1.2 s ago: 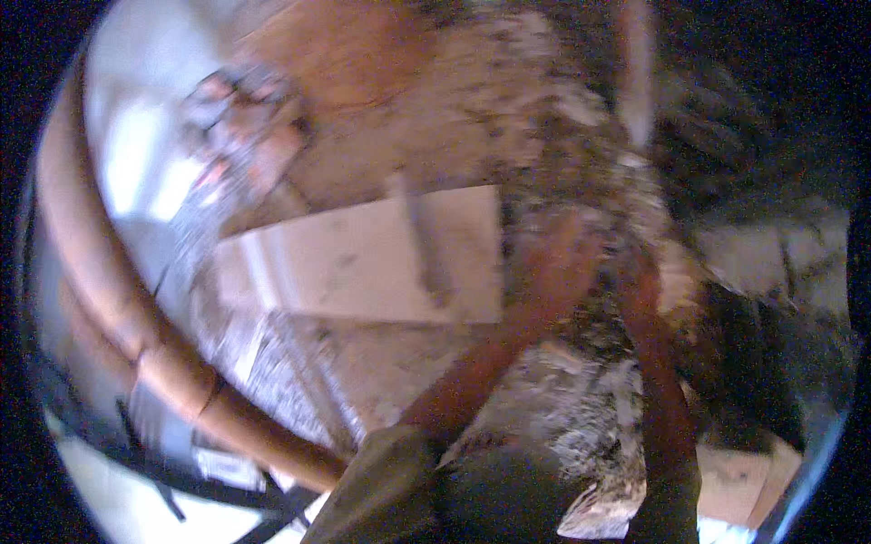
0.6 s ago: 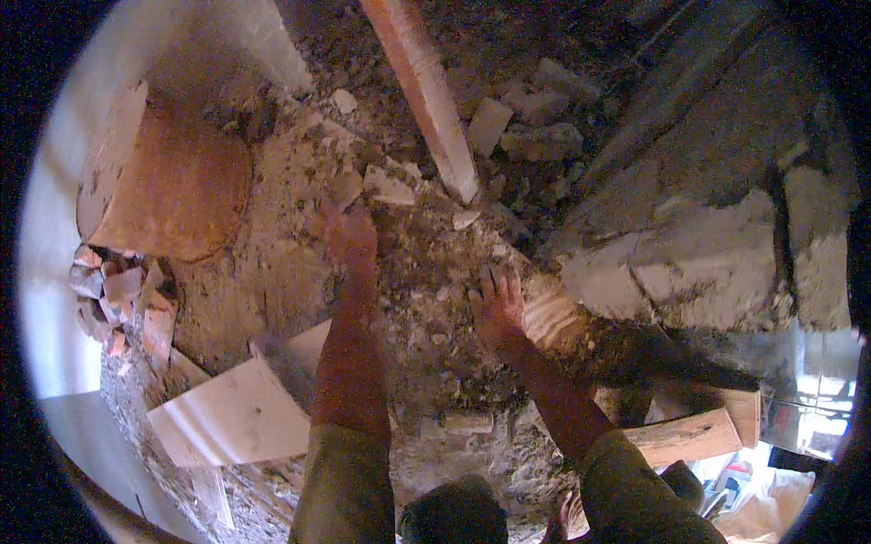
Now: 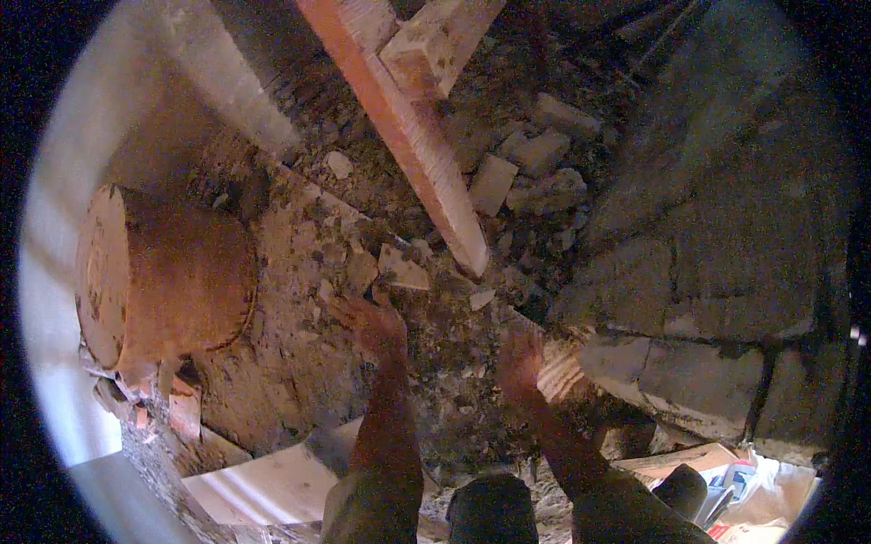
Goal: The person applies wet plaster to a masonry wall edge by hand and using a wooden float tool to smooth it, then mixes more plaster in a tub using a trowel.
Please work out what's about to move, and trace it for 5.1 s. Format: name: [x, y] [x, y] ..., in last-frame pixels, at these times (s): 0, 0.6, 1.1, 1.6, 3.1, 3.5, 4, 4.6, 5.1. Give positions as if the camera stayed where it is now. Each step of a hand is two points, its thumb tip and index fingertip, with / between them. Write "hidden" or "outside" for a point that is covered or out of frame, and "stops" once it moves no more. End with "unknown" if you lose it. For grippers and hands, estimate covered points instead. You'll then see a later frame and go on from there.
pale rectangular brick: [491, 184] [495, 174] [531, 177] [500, 311] [549, 363] [544, 362] [521, 366] [553, 433] [569, 469]
left hand: [380, 289]/[342, 290] [381, 297]/[347, 297] [380, 291]/[345, 286] [379, 287]/[344, 285] [574, 382]/[542, 351] [570, 380]/[535, 354] [533, 390]/[523, 357] [535, 462]/[540, 413] [562, 489]/[551, 448]
right hand: [501, 341]/[513, 326] [487, 165]/[508, 152] [525, 174]/[564, 163] [537, 334]/[542, 261] [585, 413]/[598, 392] [582, 418]/[592, 397] [585, 422]/[593, 402] [580, 444]/[568, 417] [597, 455]/[577, 426]

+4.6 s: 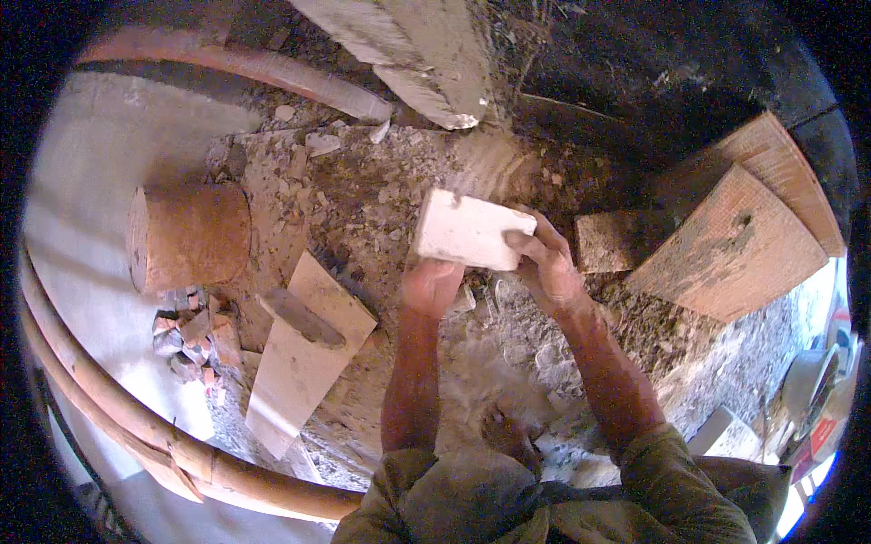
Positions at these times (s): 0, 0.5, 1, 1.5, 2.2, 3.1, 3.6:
pale rectangular brick: [472, 230] [497, 266] [490, 246] [470, 261] [364, 269] [338, 272] hidden
left hand: [451, 266]/[448, 209] [474, 288]/[462, 242] [438, 263]/[455, 244] [480, 297]/[451, 267] [345, 275]/[364, 234] [326, 265]/[325, 252] unknown
right hand: [508, 234]/[501, 213] [542, 245]/[502, 215] [527, 223]/[516, 205] [512, 234]/[509, 211] [367, 208]/[383, 182] [360, 205]/[416, 139] unknown

